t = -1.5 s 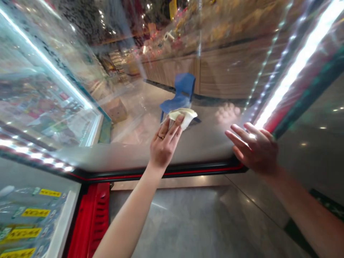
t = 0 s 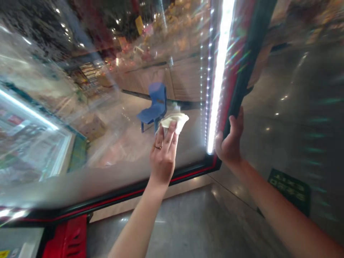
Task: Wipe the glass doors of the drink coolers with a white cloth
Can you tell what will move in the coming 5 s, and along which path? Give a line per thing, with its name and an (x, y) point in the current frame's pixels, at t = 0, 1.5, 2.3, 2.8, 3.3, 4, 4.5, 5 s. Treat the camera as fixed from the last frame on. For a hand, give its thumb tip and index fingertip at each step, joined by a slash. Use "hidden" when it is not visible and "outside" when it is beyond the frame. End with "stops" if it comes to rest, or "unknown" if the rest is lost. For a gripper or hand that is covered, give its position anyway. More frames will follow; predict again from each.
white cloth: (175, 122) (199, 133) (191, 137) (191, 142) (178, 143) (160, 154) (147, 152) (134, 148)
left hand: (173, 141)/(183, 127) (193, 146)/(202, 138) (183, 153)/(191, 143) (183, 157)/(190, 147) (168, 157)/(175, 147) (150, 165)/(157, 155) (140, 165)/(147, 155) (130, 165)/(138, 153)
right hand: (221, 131)/(231, 116) (217, 127)/(226, 111) (210, 135)/(202, 123) (202, 139)/(192, 128) (192, 142)/(181, 132) (174, 151)/(161, 141) (163, 156)/(146, 149) (146, 160)/(125, 153)

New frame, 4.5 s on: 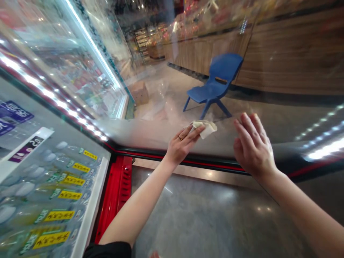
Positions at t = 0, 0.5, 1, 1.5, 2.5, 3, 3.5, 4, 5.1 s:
white cloth: (205, 128) (192, 120) (165, 116) (148, 114) (118, 105) (113, 111) (109, 113) (97, 118) (108, 128)
left hand: (193, 138)/(203, 131) (183, 134)/(193, 126) (166, 129)/(172, 119) (153, 131)/(151, 118) (128, 121)/(122, 107) (122, 123)/(117, 110) (117, 124)/(112, 112) (109, 126)/(102, 114) (119, 136)/(110, 124)
right hand: (234, 138)/(237, 122) (213, 135)/(212, 117) (179, 126)/(163, 105) (175, 135)/(163, 118) (161, 136)/(141, 122) (159, 132)/(141, 118) (158, 130)/(146, 115) (156, 130)/(147, 113) (157, 132)/(147, 112)

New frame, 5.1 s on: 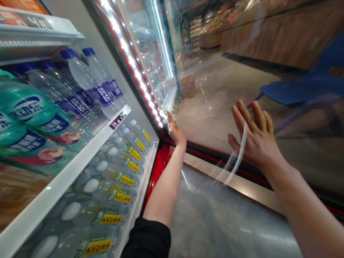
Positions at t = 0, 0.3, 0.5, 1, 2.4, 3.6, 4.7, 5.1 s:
white cloth: (164, 116) (162, 113) (170, 110) (172, 114) (196, 119) (220, 121) (242, 131) (265, 131)
left hand: (172, 126)/(167, 112) (169, 123)/(164, 108) (176, 124)/(174, 108) (179, 127)/(177, 110) (198, 136)/(202, 119) (215, 140)/(227, 123) (228, 148)/(253, 135) (242, 149)/(275, 137)
right hand: (231, 133)/(233, 105) (231, 133)/(234, 106) (231, 132)/(234, 105) (240, 142)/(240, 124) (285, 155)/(298, 133) (294, 148)/(304, 125) outside outside

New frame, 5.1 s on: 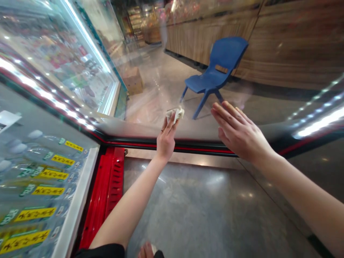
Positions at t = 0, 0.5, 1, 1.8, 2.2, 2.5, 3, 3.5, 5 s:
white cloth: (175, 115) (185, 118) (193, 121) (225, 131) (231, 132) (258, 125) (287, 130) (275, 145) (240, 146)
left hand: (167, 132)/(178, 118) (176, 133)/(190, 121) (184, 135)/(197, 125) (207, 139)/(224, 134) (215, 142)/(232, 136) (233, 137)/(259, 131) (257, 140)/(272, 135) (255, 149)/(270, 145) (226, 150)/(236, 146)
right hand: (221, 128)/(214, 111) (240, 132)/(233, 117) (246, 134)/(243, 118) (265, 139)/(272, 121) (285, 145)/(297, 127) (306, 149)/(330, 130) (307, 150)/(336, 128) (309, 152)/(327, 129) (265, 149)/(264, 129)

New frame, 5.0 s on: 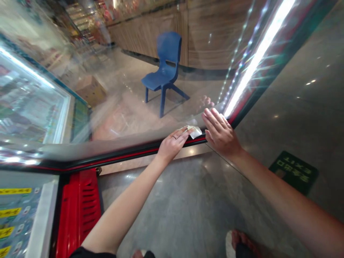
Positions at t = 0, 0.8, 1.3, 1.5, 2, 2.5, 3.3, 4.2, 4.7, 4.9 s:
white cloth: (193, 132) (176, 129) (165, 132) (159, 140) (147, 141) (131, 139) (128, 136) (118, 135) (106, 137) (68, 147)
left hand: (184, 139)/(191, 133) (167, 141)/(174, 133) (154, 144)/(162, 136) (149, 148)/(157, 142) (139, 150)/(146, 143) (132, 150)/(137, 140) (128, 152)/(130, 137) (123, 152)/(117, 135) (113, 152)/(106, 136) (96, 155)/(72, 144)
right hand: (207, 130)/(199, 114) (185, 134)/(176, 120) (174, 138)/(163, 127) (170, 139)/(158, 128) (163, 143)/(150, 134) (161, 141)/(148, 130) (148, 146)/(129, 139) (137, 145)/(117, 132) (117, 148)/(89, 138) (113, 145)/(85, 134)

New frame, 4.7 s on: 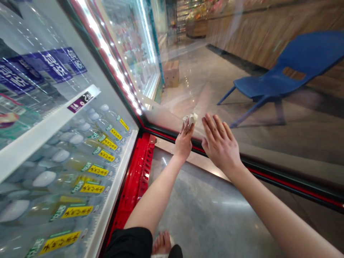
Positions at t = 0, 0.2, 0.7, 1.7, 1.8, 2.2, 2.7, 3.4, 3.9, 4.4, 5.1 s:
white cloth: (190, 120) (160, 113) (157, 117) (145, 110) (149, 114) (144, 113) (147, 115) (150, 122) (159, 125) (164, 126) (171, 128)
left hand: (186, 136)/(194, 120) (171, 129)/(165, 112) (165, 129)/(161, 113) (153, 121)/(143, 106) (156, 124)/(148, 108) (153, 125)/(146, 110) (159, 128)/(150, 112) (159, 132)/(151, 118) (168, 134)/(160, 120) unknown
right hand: (205, 137)/(204, 117) (202, 132)/(202, 112) (204, 131)/(202, 111) (206, 130)/(204, 113) (205, 130)/(203, 113) (204, 129)/(204, 112) (204, 129)/(202, 112) (203, 130)/(203, 111) (203, 130)/(202, 111) (220, 146)/(220, 127) (236, 145)/(232, 125)

